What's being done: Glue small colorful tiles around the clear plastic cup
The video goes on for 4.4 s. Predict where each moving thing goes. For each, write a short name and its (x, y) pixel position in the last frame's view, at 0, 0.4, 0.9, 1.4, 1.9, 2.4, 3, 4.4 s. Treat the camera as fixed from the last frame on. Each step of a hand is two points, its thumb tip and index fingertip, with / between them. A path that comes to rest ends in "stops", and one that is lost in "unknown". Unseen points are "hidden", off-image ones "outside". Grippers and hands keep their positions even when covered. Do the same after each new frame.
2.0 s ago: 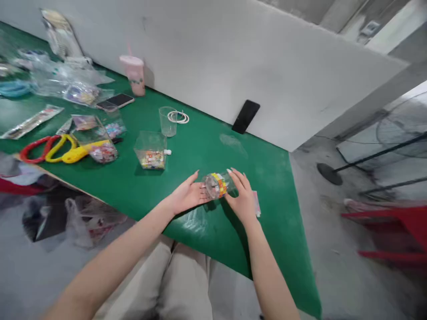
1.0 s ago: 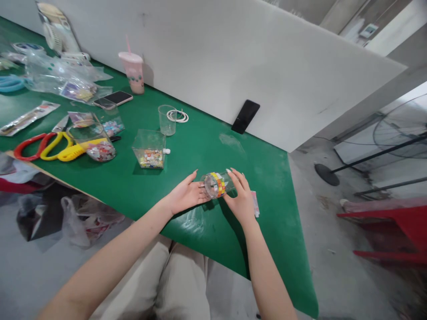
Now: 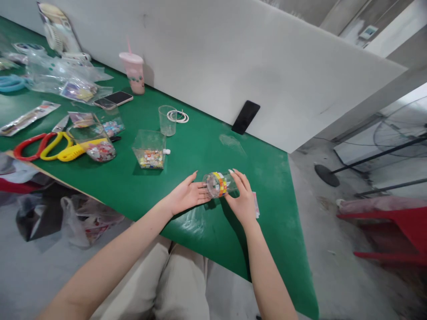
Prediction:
clear cup with colorful tile band: (220, 184) (219, 185) (219, 185) (219, 185) (226, 181) (230, 180) (209, 184) (224, 179)
left hand: (198, 173)/(214, 185) (199, 174)/(214, 184) (199, 174)/(214, 184) (199, 173)/(213, 181) (197, 174)/(210, 178) (191, 181)/(193, 173) (189, 178)/(191, 170) (156, 146)/(158, 147)
right hand: (229, 190)/(229, 172) (229, 191)/(229, 172) (228, 191)/(228, 172) (228, 190)/(228, 173) (221, 190)/(232, 175) (217, 188)/(226, 179) (213, 192)/(219, 175) (214, 190)/(223, 178)

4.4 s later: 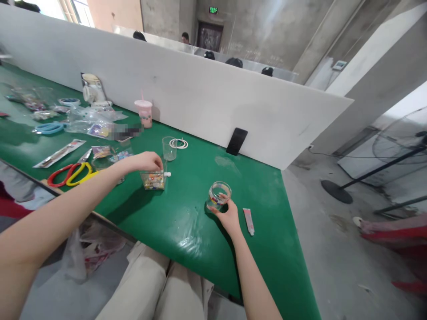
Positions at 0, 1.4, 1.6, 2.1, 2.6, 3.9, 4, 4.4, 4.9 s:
clear cup with colorful tile band: (218, 196) (219, 196) (219, 196) (224, 192) (229, 191) (229, 185) stops
pink and white glue tube: (249, 220) (249, 220) (249, 220) (249, 220) (249, 220) (259, 211) (261, 214) (235, 223) (236, 206)
right hand: (211, 207)/(219, 196) (211, 208)/(219, 198) (211, 208)/(218, 198) (213, 204)/(222, 196) (219, 199)/(230, 193) (254, 205)/(256, 212) (258, 204)/(258, 213) (237, 220)/(230, 222) (234, 204)/(231, 206)

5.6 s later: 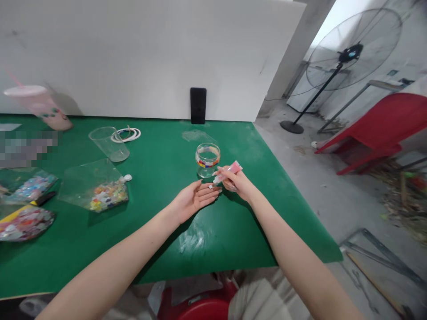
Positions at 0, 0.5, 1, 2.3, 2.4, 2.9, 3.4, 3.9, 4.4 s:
left hand: (202, 182)/(213, 185) (204, 182)/(216, 185) (201, 180)/(214, 185) (202, 180)/(214, 185) (202, 181)/(214, 185) (209, 187)/(217, 186) stops
right hand: (221, 169)/(215, 175) (217, 168)/(219, 178) (214, 172)/(217, 181) (213, 173)/(215, 182) stops

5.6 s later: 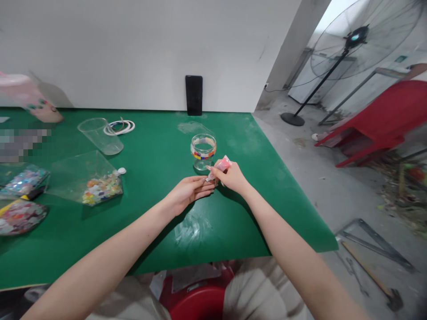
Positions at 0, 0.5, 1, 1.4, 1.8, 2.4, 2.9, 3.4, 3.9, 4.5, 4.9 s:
clear cup with colorful tile band: (204, 151) (204, 151) (204, 151) (204, 151) (204, 151) (204, 151) (204, 151) (204, 151) (202, 154) (202, 154) (200, 163)
pink and white glue tube: (220, 168) (221, 167) (220, 168) (217, 171) (217, 171) (229, 161) (229, 167) (226, 176) (226, 176) (226, 176) hidden
small white tile: hidden hidden hidden hidden hidden (207, 179) (206, 178) (203, 176) (198, 176) (193, 172) hidden
left hand: (206, 181)/(213, 179) (206, 181)/(213, 179) (206, 181)/(212, 178) (206, 182)/(213, 179) (206, 182)/(212, 178) (207, 181)/(212, 178) (205, 177)/(212, 178) (198, 171)/(207, 175) (190, 166)/(202, 176) (183, 161)/(196, 170) (177, 152)/(195, 165)
right hand: (208, 168)/(213, 176) (209, 167)/(214, 175) (209, 168)/(214, 175) (207, 171)/(212, 177) (207, 172)/(213, 177) (219, 155)/(222, 167) (219, 162)/(228, 157) (228, 160)/(239, 150) (200, 170)/(203, 155) (203, 169)/(208, 148) (209, 170)/(201, 148)

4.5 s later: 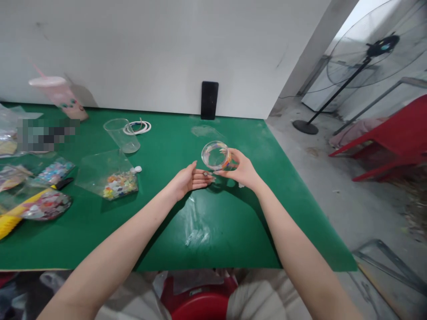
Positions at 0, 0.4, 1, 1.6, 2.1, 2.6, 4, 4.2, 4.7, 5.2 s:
clear cup with colorful tile band: (218, 157) (215, 166) (213, 168) (213, 170) (215, 169) (215, 169) (216, 165) stops
left hand: (197, 163)/(209, 173) (192, 153)/(208, 168) stops
right hand: (217, 173)/(222, 152) (222, 174)/(217, 152) (223, 175)/(215, 154) (222, 175)/(214, 157) (225, 174)/(217, 154) (225, 174)/(216, 155) (222, 173)/(221, 153) stops

